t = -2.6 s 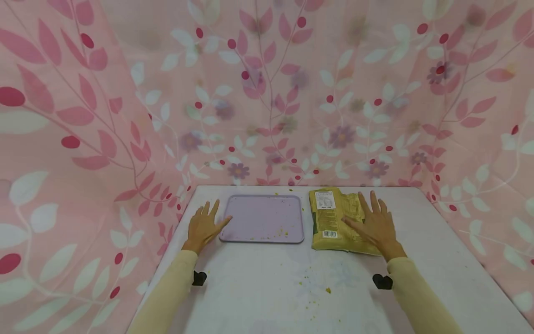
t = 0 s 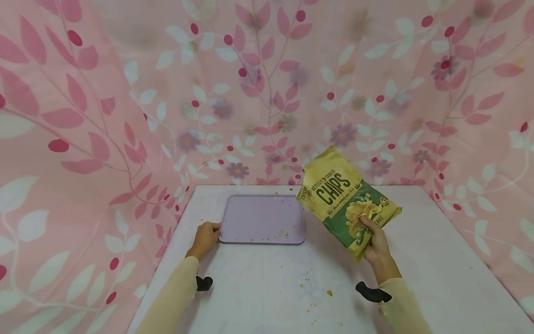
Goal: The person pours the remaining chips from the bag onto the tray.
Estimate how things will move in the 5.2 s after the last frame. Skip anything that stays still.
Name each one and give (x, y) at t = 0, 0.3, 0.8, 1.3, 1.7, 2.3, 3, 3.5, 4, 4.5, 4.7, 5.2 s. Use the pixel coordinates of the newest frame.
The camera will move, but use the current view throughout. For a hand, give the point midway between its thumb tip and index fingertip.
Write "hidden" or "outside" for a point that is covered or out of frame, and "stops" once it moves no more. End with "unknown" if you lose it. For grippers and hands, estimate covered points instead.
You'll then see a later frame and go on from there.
yellow and green chip bag: (346, 201) (338, 206) (315, 202) (310, 197) (303, 197) (301, 201) (298, 206) (299, 202) (301, 198) (298, 199) (295, 202) (294, 204)
right hand: (362, 216) (352, 218) (330, 211) (324, 207) (321, 204) (317, 208) (316, 212) (318, 210) (319, 208) (317, 207) stops

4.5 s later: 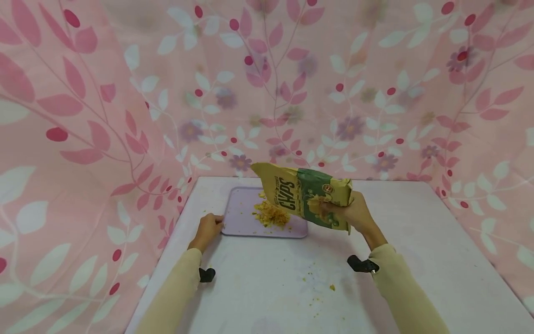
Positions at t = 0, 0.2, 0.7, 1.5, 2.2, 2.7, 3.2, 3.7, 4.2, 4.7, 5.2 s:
yellow and green chip bag: (304, 195) (300, 198) (299, 199) (299, 188) (293, 193) (293, 194) (293, 190) (291, 188) (289, 183) (289, 189) (294, 180)
right hand: (323, 203) (320, 205) (319, 202) (318, 196) (313, 198) (312, 197) (313, 195) (311, 196) (309, 193) (309, 194) (315, 188)

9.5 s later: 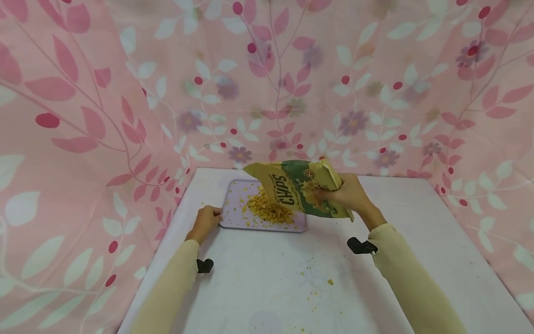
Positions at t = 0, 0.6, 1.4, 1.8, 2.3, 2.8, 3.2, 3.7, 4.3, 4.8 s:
yellow and green chip bag: (298, 187) (299, 178) (295, 181) (292, 182) (293, 184) (291, 181) (291, 177) (286, 185) (287, 181) (288, 180)
right hand: (319, 189) (321, 181) (317, 184) (316, 182) (317, 182) (312, 184) (315, 181) (310, 185) stops

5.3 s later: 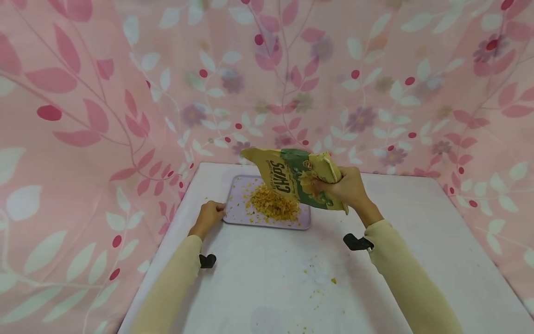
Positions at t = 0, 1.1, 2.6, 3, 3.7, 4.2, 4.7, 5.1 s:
yellow and green chip bag: (295, 177) (302, 165) (304, 172) (309, 165) (305, 177) (302, 178) (306, 171) (304, 177)
right hand: (317, 179) (324, 177) (327, 180) (330, 177) (327, 182) (324, 182) (328, 177) (324, 181)

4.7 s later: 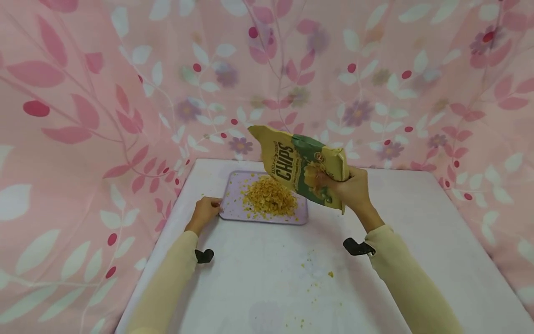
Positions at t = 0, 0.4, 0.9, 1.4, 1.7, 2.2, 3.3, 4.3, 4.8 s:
yellow and green chip bag: (301, 167) (300, 172) (301, 161) (302, 166) (303, 170) (304, 174) (309, 169) (309, 168) (314, 165)
right hand: (323, 172) (320, 176) (324, 167) (326, 167) (325, 169) (326, 175) (334, 172) (334, 171) (338, 170)

